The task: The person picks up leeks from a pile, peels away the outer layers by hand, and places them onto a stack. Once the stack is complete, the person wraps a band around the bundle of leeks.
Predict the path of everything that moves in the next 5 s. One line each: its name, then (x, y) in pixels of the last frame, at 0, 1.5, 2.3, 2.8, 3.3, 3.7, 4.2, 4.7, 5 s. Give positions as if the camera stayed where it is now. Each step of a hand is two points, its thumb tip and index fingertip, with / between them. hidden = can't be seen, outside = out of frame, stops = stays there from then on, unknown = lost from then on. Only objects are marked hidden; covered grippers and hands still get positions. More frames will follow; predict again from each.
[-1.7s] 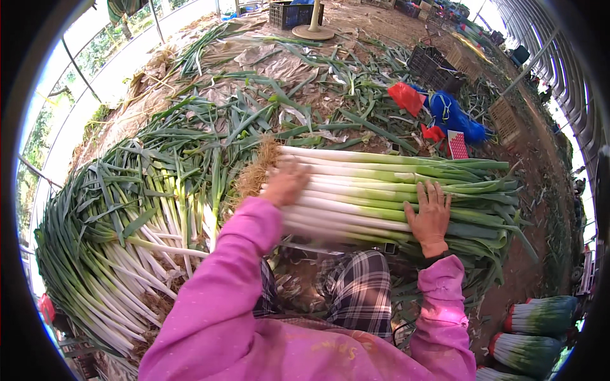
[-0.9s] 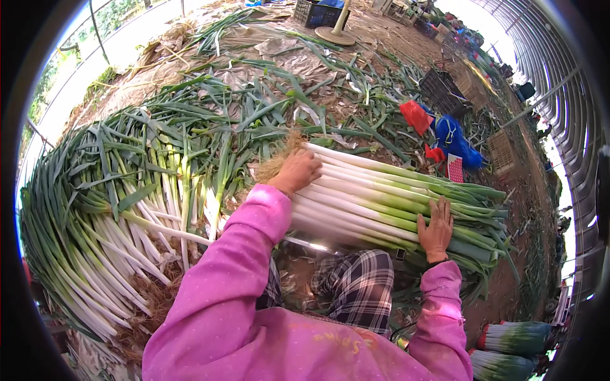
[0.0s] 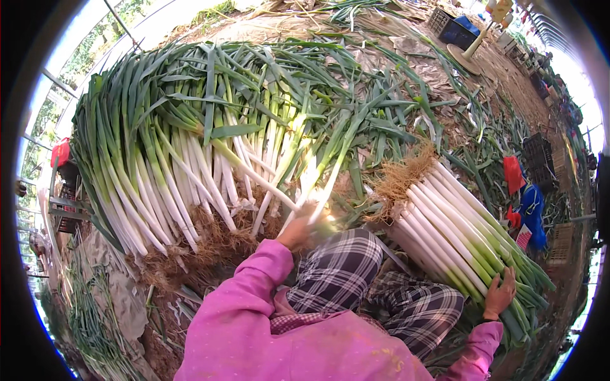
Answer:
thick leek with yellowish outer layer: (240, 166) (240, 166) (240, 166) (240, 166) (227, 151) (237, 147) (314, 147) (374, 235) (390, 239)
slender leek: (326, 160) (492, 234) (484, 234) hidden hidden hidden hidden hidden hidden
left hand: (316, 223)/(315, 223) (454, 210)/(459, 204) (469, 229)/(472, 224) (430, 182)/(434, 168) (247, 157)/(242, 160) (257, 149)/(248, 151) (371, 150)/(357, 143) (327, 108)/(333, 123) (342, 126)/(344, 132)
right hand: (500, 274)/(508, 266) (491, 272)/(500, 266) (492, 271)/(505, 259) (495, 275)/(507, 263) (499, 270)/(509, 255) (500, 268)/(509, 254) (453, 255)/(476, 220) (427, 292)/(438, 279) (422, 299)/(427, 289)

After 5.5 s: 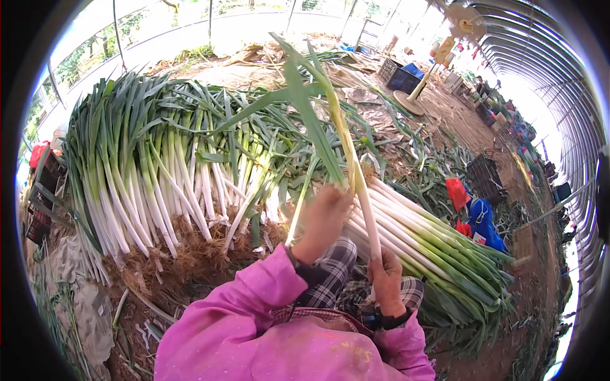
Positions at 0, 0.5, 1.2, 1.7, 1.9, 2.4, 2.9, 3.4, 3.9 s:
thick leek with yellowish outer layer: (354, 167) (380, 157) (367, 172) (385, 168) (384, 164) (431, 153) (501, 218) (526, 227) (520, 228)
left hand: (344, 196)/(345, 192) (333, 143)/(336, 148) (345, 130)/(346, 134) (356, 139)/(359, 138) (355, 149)/(357, 148) (340, 185)/(343, 186) (423, 125)/(419, 115) (496, 199)/(487, 198) (488, 195)/(484, 200)
right hand: (373, 252)/(370, 249) (389, 254)/(387, 249) (378, 266)/(373, 260) (377, 257)/(353, 257) (367, 250)/(347, 246) (393, 219)/(384, 215) (443, 244)/(439, 243) (442, 264)/(447, 262) (435, 266)/(442, 263)

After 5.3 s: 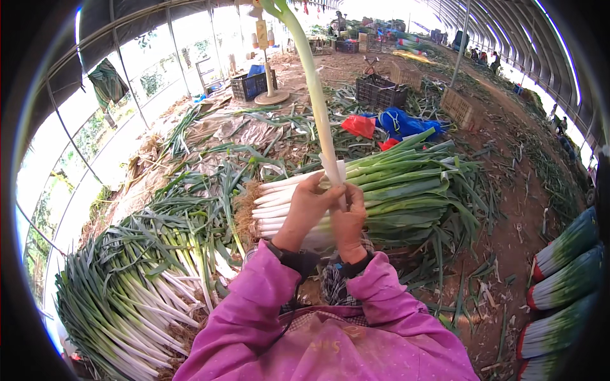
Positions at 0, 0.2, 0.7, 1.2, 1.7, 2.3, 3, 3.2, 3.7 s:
thick leek with yellowish outer layer: (321, 119) (313, 120) (338, 173) (352, 191) (347, 192) (342, 204) (340, 204) (343, 206) (335, 209)
left hand: (335, 185)/(332, 172) (322, 184)/(323, 183) (282, 185)/(276, 168) (293, 185)/(291, 183) (228, 185)/(232, 186) (242, 198)/(240, 198) (285, 214)/(278, 198) (305, 220)/(300, 200) (305, 221)/(306, 206)
right hand: (332, 193)/(340, 183) (325, 194)/(335, 181) (386, 154)/(376, 159) (378, 178)/(369, 183) (393, 180)/(385, 182) (387, 193)/(381, 184) (367, 192)/(363, 188) (356, 196)/(352, 191) (353, 200)/(347, 196)

